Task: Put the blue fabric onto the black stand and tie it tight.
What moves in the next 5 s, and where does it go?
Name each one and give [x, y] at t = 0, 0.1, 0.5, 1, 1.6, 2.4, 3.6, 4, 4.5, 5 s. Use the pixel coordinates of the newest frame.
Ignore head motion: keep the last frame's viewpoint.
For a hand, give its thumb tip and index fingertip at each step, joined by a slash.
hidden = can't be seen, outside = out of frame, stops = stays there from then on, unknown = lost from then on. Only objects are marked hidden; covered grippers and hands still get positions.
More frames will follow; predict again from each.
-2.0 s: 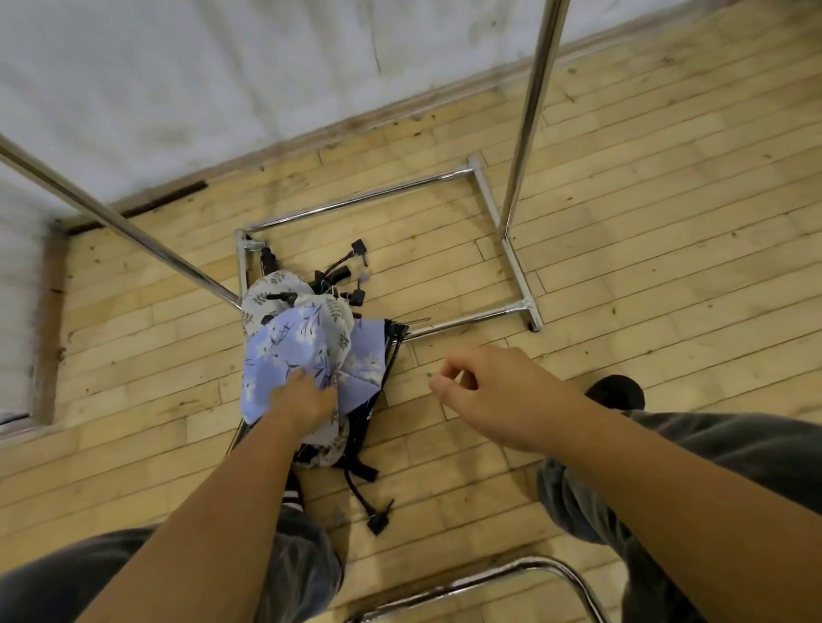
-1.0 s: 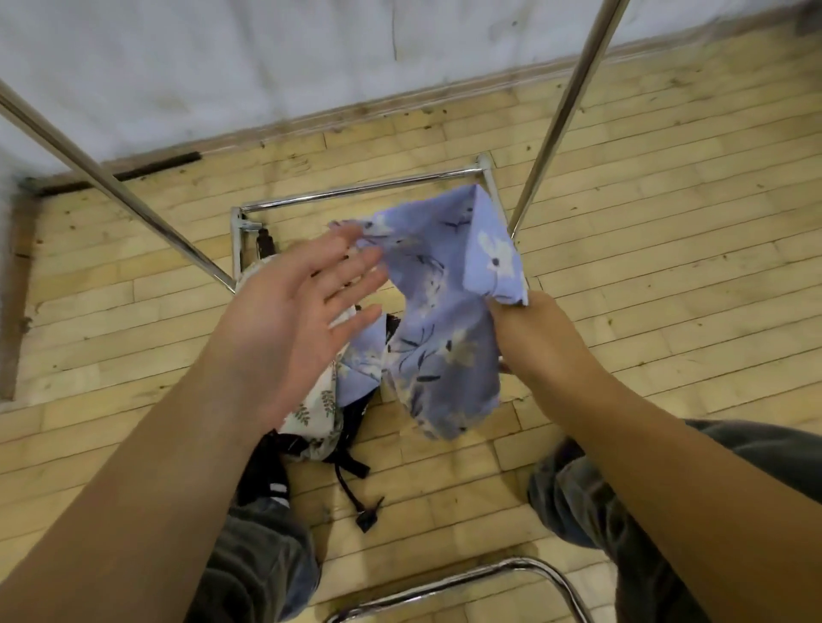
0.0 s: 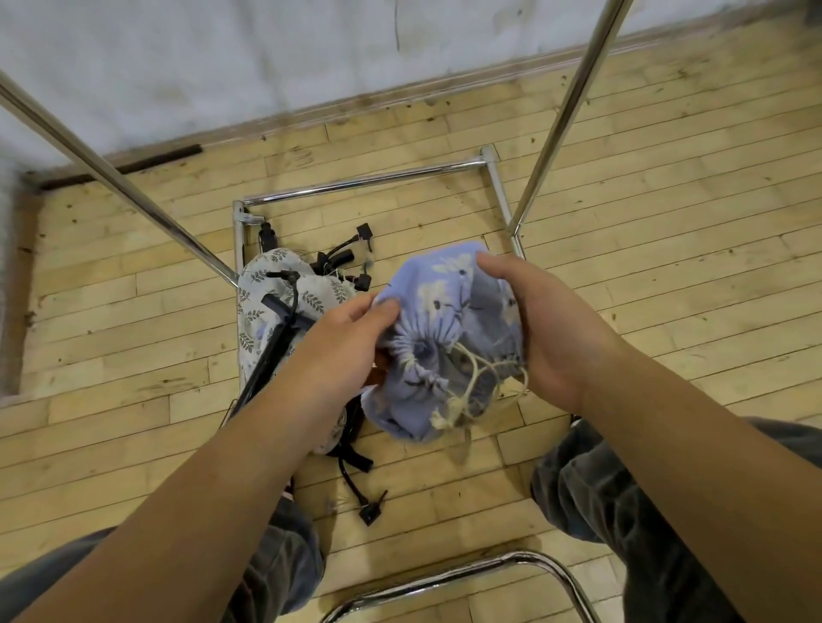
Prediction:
blue floral drawstring bag: [443, 337] [439, 333] [439, 318] [438, 347] [451, 386] [470, 403] [463, 402] [442, 370] [416, 346] [444, 326]
left hand: [399, 303]/[418, 312] [384, 293]/[397, 297] [448, 345]/[414, 254] [430, 343]/[433, 319] [406, 291]/[427, 325] [359, 272]/[378, 277] [438, 348]/[456, 296] [447, 347]/[453, 318] [354, 294]/[380, 300] [411, 326]/[421, 301]
right hand: [476, 255]/[444, 268] [471, 267]/[443, 271] [466, 284]/[430, 293] [468, 320]/[436, 304] [439, 323]/[420, 309] [451, 347]/[471, 370] [458, 335]/[439, 354] [446, 363]/[414, 327] [498, 337]/[478, 333] [473, 347]/[464, 260]

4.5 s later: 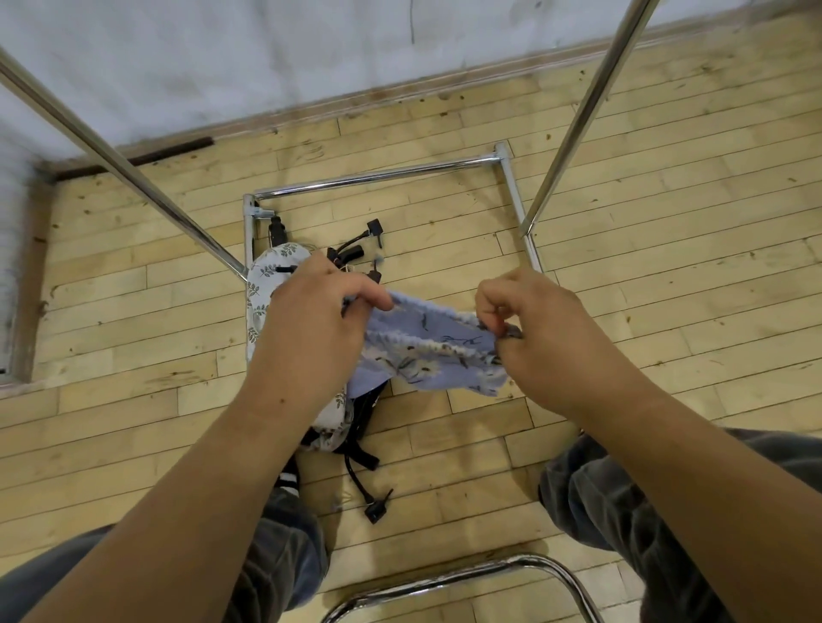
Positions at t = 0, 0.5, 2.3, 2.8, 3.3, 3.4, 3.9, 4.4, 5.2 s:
blue floral drawstring bag: [430, 347] [458, 327] [444, 328] [441, 326] [438, 324] [436, 322] [422, 336] [395, 348] [377, 334]
left hand: [367, 292]/[393, 299] [425, 326]/[435, 301] [444, 347]/[453, 335] unknown
right hand: [514, 340]/[495, 336] [488, 349]/[480, 260] [536, 392]/[540, 382] [534, 395]/[536, 392] [512, 375]/[519, 384] [510, 349]/[513, 354] [466, 295]/[449, 300] [430, 336]/[416, 338] [391, 376]/[385, 290]

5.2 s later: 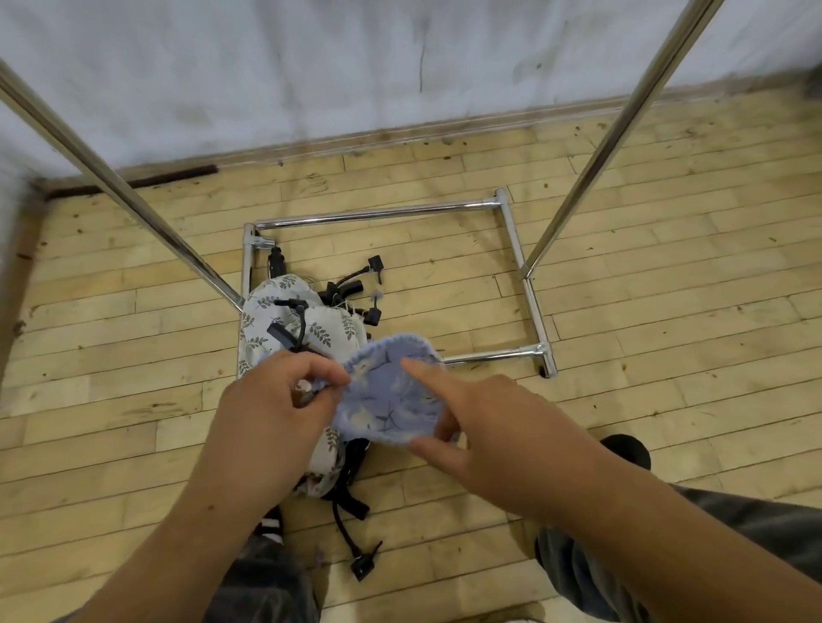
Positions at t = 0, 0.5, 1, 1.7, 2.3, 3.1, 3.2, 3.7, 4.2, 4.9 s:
blue floral drawstring bag: [389, 389] [198, 415] [73, 468] [71, 468] [100, 438] [415, 566] outside outside outside outside
black hand pump with hose: [285, 338] [285, 338] [266, 377] [322, 347] [340, 370] [611, 377] [631, 384] [611, 520] [672, 549] [683, 552]
left hand: [340, 381]/[352, 380] [97, 404]/[104, 407] [25, 445]/[28, 441] [43, 441]/[43, 446] [75, 414]/[82, 421] [181, 492]/[205, 478] [274, 555]/[304, 543] outside outside outside
right hand: [404, 436]/[400, 344] [284, 381]/[280, 363] [269, 387]/[260, 360] [286, 397]/[287, 382] [351, 403]/[358, 384] [633, 482]/[636, 466] [648, 488]/[645, 487] outside outside outside

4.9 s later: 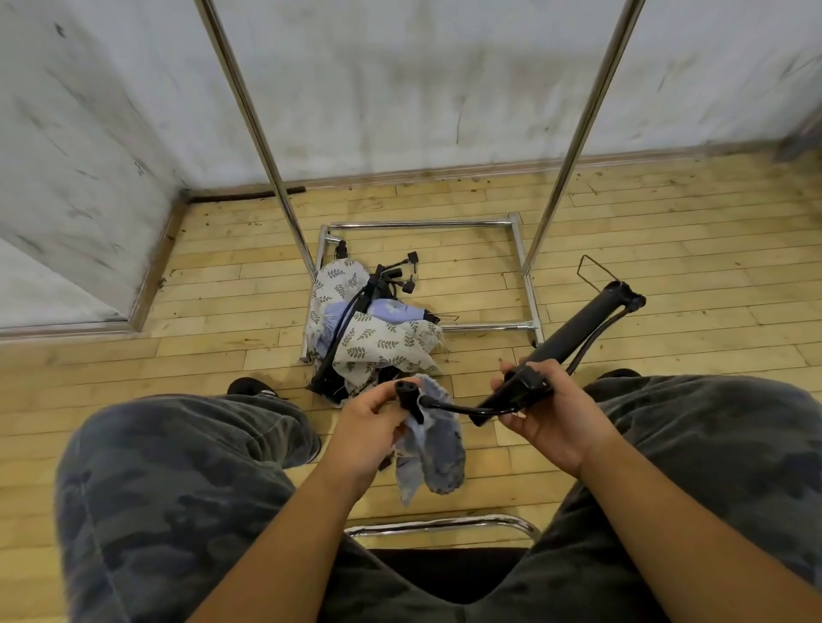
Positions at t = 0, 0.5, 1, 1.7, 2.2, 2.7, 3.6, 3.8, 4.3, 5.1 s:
blue floral drawstring bag: [430, 443] [430, 423] [426, 417] [428, 422] [459, 429] [457, 427] [444, 442] [444, 445] [452, 429] [432, 432]
black hand pump with hose: [563, 347] [582, 347] [574, 327] [585, 303] [604, 341] [614, 346] [523, 319] [495, 333] [424, 405] [470, 405]
left hand: [408, 403]/[422, 382] [401, 394]/[409, 376] [395, 378]/[406, 371] [410, 391]/[414, 377] [423, 392]/[436, 378] [421, 387]/[436, 375] [425, 401]/[430, 383] [425, 401]/[430, 385] [411, 400]/[428, 396] [405, 391]/[410, 374]
right hand: [523, 365]/[498, 365] [526, 366]/[516, 366] [512, 368]/[507, 366] [509, 349]/[509, 343] [479, 388]/[487, 378] [482, 389]/[488, 380] [460, 404]/[465, 385] [449, 420]/[459, 396] [458, 442]/[444, 406] [436, 438]/[454, 398]

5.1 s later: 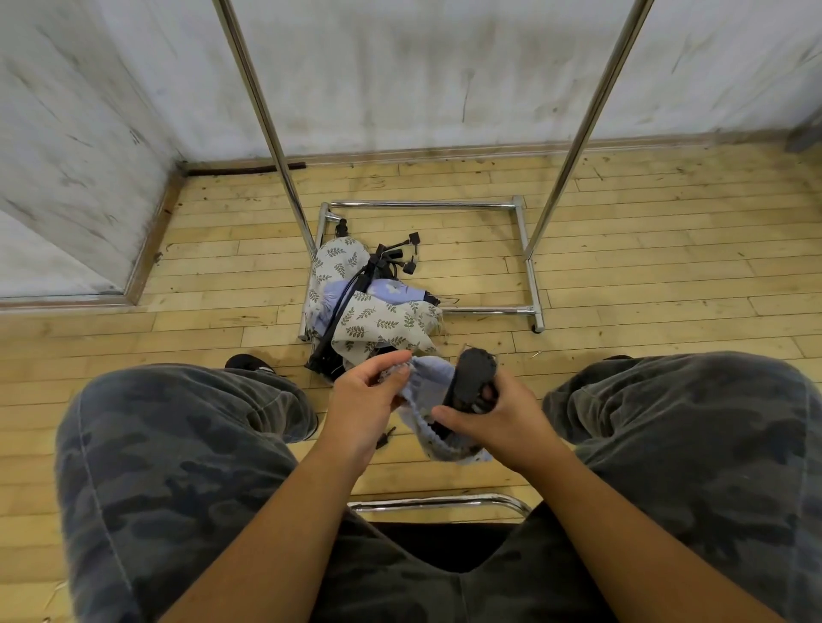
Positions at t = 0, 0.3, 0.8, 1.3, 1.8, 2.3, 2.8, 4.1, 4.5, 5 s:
blue floral drawstring bag: [433, 409] [434, 414] [439, 418] [441, 416] [440, 420] [451, 421] [444, 434] [441, 432] [444, 429] [456, 436]
black hand pump with hose: [471, 383] [479, 383] [500, 367] [495, 366] [460, 385] [467, 379] [467, 382] [454, 385] [469, 396] [473, 392]
left hand: [406, 368]/[412, 351] [411, 367]/[416, 352] [407, 363]/[413, 350] [413, 362]/[420, 350] [426, 382]/[433, 369] [424, 404]/[427, 399] [438, 382]/[447, 378] [426, 367]/[441, 364] [426, 367]/[440, 362] [442, 382]/[455, 379]
right hand: [437, 415]/[456, 376] [444, 401]/[464, 382] [462, 379]/[528, 333] [470, 374]/[481, 360] [439, 410]/[445, 365] [458, 384]/[462, 357] [463, 385]/[462, 351] [444, 403]/[441, 364] [443, 406]/[449, 382] [454, 396]/[456, 379]

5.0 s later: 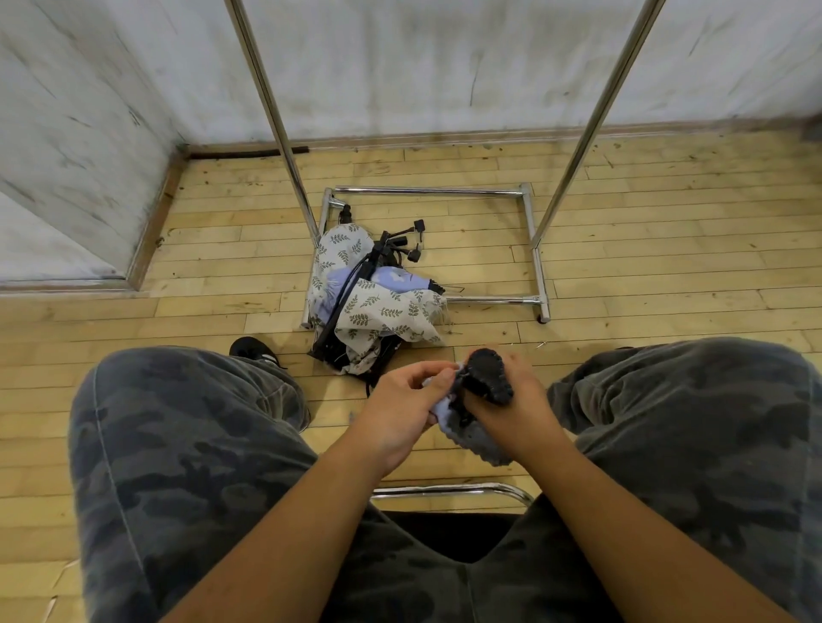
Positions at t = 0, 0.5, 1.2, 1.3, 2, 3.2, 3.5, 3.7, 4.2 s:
blue floral drawstring bag: [462, 426] [469, 434] [437, 405] [438, 403] [441, 392] [435, 379] [430, 382] [431, 394] [443, 366]
black hand pump with hose: [480, 383] [470, 383] [417, 361] [418, 360] [415, 352] [423, 363] [419, 360] [428, 371] [415, 372]
left hand: [449, 372]/[462, 369] [476, 380]/[471, 359] [414, 346]/[412, 337] [414, 344]/[409, 335] [410, 337]/[406, 325] [410, 338]/[417, 328] [409, 336]/[414, 329] [435, 342]/[429, 347] [432, 350]/[413, 363]
right hand: [461, 386]/[463, 369] [462, 400]/[453, 358] [473, 398]/[486, 413] [474, 399]/[488, 411] [491, 382]/[492, 379] [467, 370]/[457, 369] [466, 379]/[463, 375] [469, 372]/[457, 365] [472, 367]/[474, 368]

